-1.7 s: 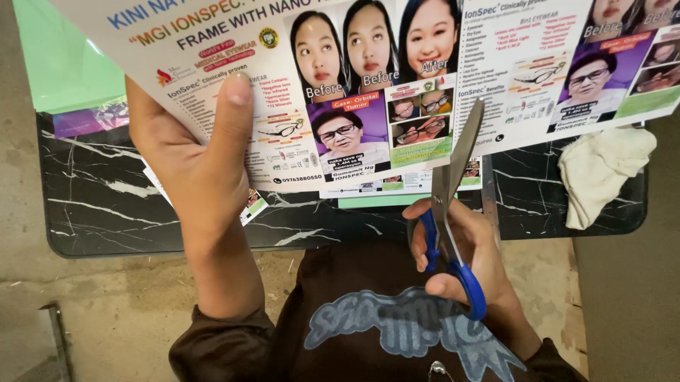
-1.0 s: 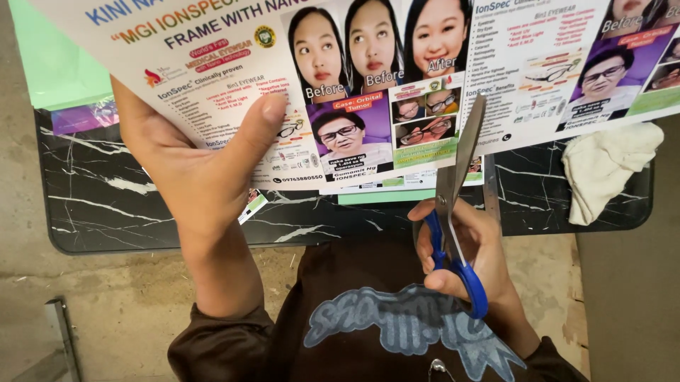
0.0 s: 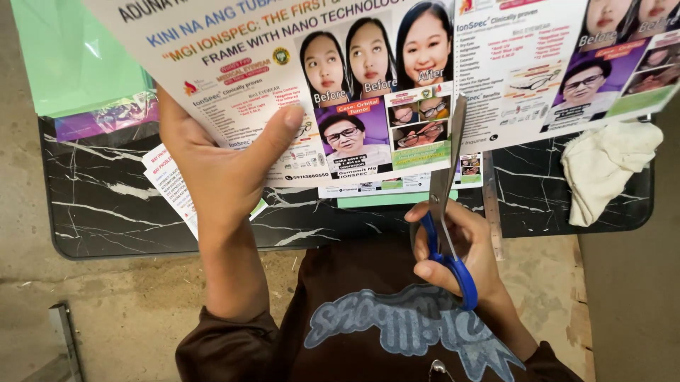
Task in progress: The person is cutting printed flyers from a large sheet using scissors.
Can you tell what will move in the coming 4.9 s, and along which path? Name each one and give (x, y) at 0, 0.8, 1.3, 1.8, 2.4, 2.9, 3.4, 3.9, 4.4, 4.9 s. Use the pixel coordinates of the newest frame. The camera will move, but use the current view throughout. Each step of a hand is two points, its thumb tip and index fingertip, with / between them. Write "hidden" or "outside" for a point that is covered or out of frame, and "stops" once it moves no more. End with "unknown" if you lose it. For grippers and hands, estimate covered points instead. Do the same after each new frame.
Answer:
blue-handled scissors: (439, 212) (434, 204) (434, 206) (434, 209) (440, 213) (441, 213) (438, 209) (438, 219) (435, 219) (435, 228)
printed eyewear flyer: (297, 74) (299, 60) (300, 61) (300, 65) (318, 72) (321, 71) (321, 69) (324, 72) (319, 73) (319, 77)
printed eyewear flyer: (568, 64) (571, 53) (563, 48) (552, 52) (566, 60) (558, 60) (502, 46) (528, 53) (528, 56) (516, 52)
left hand: (295, 110)/(227, 56) (302, 116)/(243, 68) (300, 121)/(240, 74) (298, 128)/(243, 83) (311, 143)/(264, 93) (317, 144)/(271, 90) (317, 142)/(271, 96) (321, 148)/(282, 98) (316, 149)/(276, 102) (316, 152)/(277, 104)
right hand: (415, 270)/(410, 217) (409, 250)/(409, 211) (408, 252)/(408, 212) (408, 257)/(407, 212) (415, 251)/(412, 205) (414, 237)/(411, 192) (408, 231)/(407, 193) (408, 232)/(407, 192) (404, 228)/(403, 195) (398, 232)/(407, 204)

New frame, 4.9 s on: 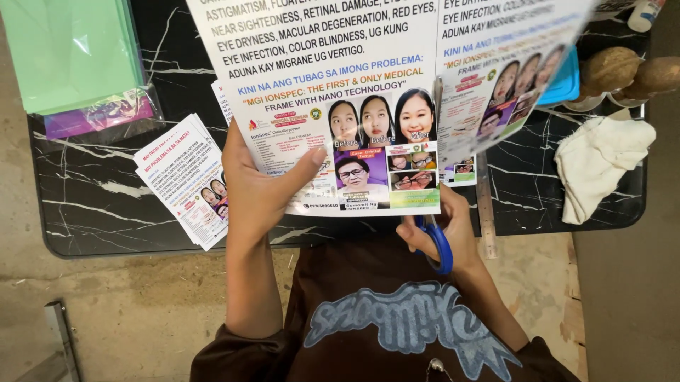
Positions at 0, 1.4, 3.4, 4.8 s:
blue-handled scissors: (432, 225) (442, 253) (445, 235) (437, 230)
printed eyewear flyer: (324, 80) (339, 99) (353, 126) (329, 142)
printed eyewear flyer: (510, 58) (517, 55) (497, 60) (493, 72)
left hand: (321, 152)/(282, 105) (330, 165)/(299, 118) (397, 75)/(375, 24) (378, 90)/(358, 59)
right hand: (397, 229)/(405, 202) (401, 233)/(412, 186) (405, 233)/(406, 185) (398, 229)/(398, 186)

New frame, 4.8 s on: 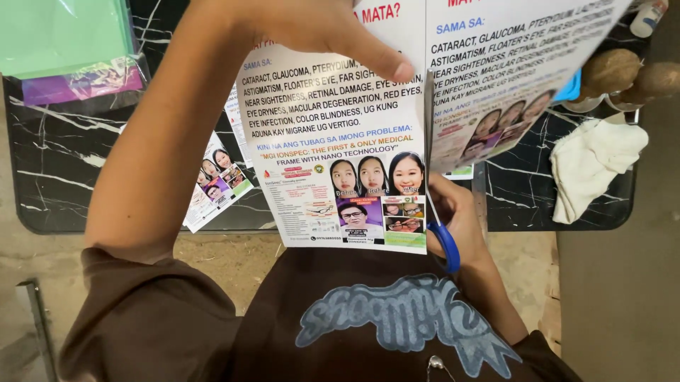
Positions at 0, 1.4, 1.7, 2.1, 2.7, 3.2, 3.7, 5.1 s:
blue-handled scissors: (439, 228) (444, 237) (444, 235) (440, 229) (442, 228) (439, 226) (442, 225) (424, 197)
printed eyewear flyer: (335, 133) (345, 139) (349, 150) (343, 150) (345, 152) (349, 153) (351, 166) (343, 161)
printed eyewear flyer: (515, 69) (491, 60) (500, 66) (493, 65) (483, 70) (488, 64) (503, 66) (457, 56)
left hand: (393, 80)/(370, 44) (406, 95)/(402, 54) (407, 109)/(389, 73) (406, 109)/(391, 75) (419, 88)/(407, 78) (425, 94)/(412, 90) (425, 113)/(409, 100) (405, 107)/(386, 94)
right hand: (399, 225)/(401, 181) (399, 219)/(403, 171) (395, 216)/(400, 165) (394, 217)/(400, 172) (397, 216)/(401, 169) (396, 207)/(402, 161) (396, 202)/(403, 161) (384, 177)/(392, 140)

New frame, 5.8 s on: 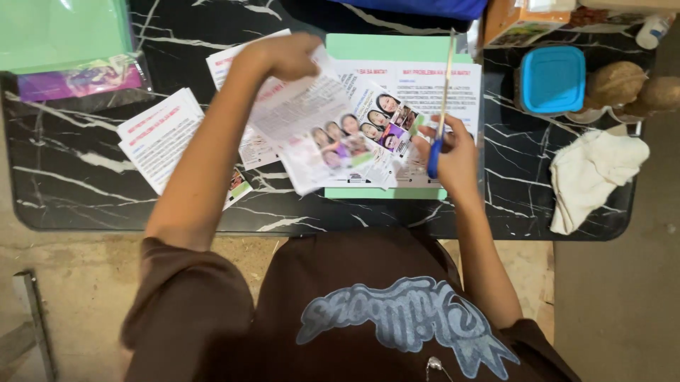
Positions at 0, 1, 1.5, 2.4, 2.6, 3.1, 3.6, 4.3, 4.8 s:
blue-handled scissors: (439, 133) (456, 131) stops
printed eyewear flyer: (308, 122) (353, 154) (204, 171) (179, 152) stops
printed eyewear flyer: (385, 119) (385, 119) (385, 119) (385, 119) (348, 127) (235, 99) (247, 92) (245, 94) (250, 96)
left hand: (322, 74)/(325, 60) (331, 126)/(309, 106) (203, 145)/(207, 121) (260, 116)/(247, 99) (330, 137)/(304, 126) (206, 64)/(205, 60) (231, 49)/(231, 40) (226, 74)/(207, 68) (285, 117)/(267, 110)
right hand: (417, 143)/(434, 120) (430, 143)/(445, 129) (431, 143)/(443, 132) (431, 143)/(443, 133) (431, 142)/(443, 132) (434, 141)/(444, 133) (431, 144)/(441, 135) stops

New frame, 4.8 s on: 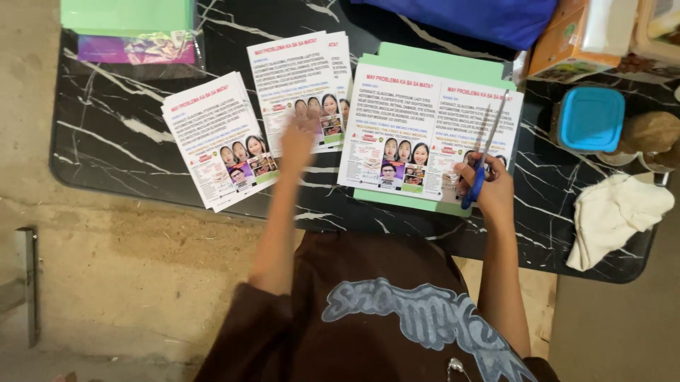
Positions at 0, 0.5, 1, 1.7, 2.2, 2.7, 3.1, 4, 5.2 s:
blue-handled scissors: (482, 157) (491, 160) (535, 161) (509, 185) (493, 186) (494, 183) (497, 184) (495, 190) (489, 192)
sheet printed with two flyers: (432, 135) (423, 134) (440, 125) outside outside outside (593, 5) (596, 18) (595, 30)
left hand: (317, 119)/(299, 110) (353, 154)/(339, 151) (373, 134)/(365, 122) (358, 0)/outside outside (376, 9)/outside (379, 8)/outside (380, 14)/outside (405, 42)/outside
right hand: (459, 167)/(471, 159) (464, 167)/(476, 155) (503, 168)/(523, 153) (464, 222)/(505, 179) (478, 265)/(458, 170) (482, 257)/(455, 165) (489, 258)/(459, 165) (484, 256)/(458, 171) (455, 235)/(457, 184)

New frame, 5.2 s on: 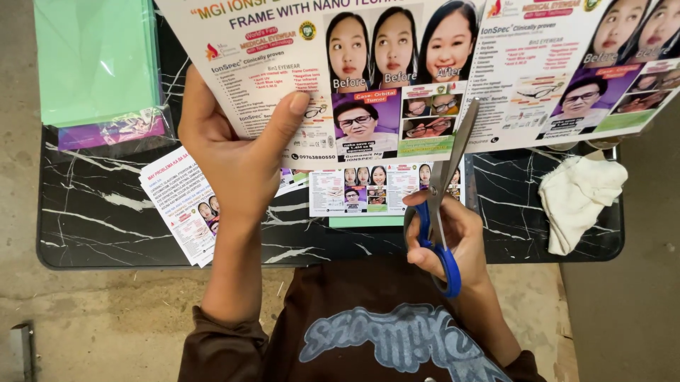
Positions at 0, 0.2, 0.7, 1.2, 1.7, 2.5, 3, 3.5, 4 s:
blue-handled scissors: (437, 207) (436, 208) (436, 210) (435, 213) (434, 214) (434, 215) (432, 216) (422, 214) (426, 222)
sheet printed with two flyers: (472, 53) (475, 55) (478, 62) (477, 72) (475, 75) (484, 77) (472, 78) (448, 71) (458, 69)
left hand: (300, 95)/(250, 52) (302, 98)/(253, 56) (306, 103)/(259, 70) (310, 114)/(265, 78) (311, 121)/(268, 93) (314, 128)/(271, 101) (309, 137)/(270, 109) (293, 136)/(252, 109) (296, 113)/(267, 81)
right hand: (409, 256)/(409, 203) (407, 252)/(410, 205) (403, 250)/(411, 210) (405, 254)/(410, 209) (404, 252)/(409, 210) (404, 256)/(411, 213) (404, 254)/(410, 206) (399, 255)/(429, 202) (403, 264)/(419, 196)

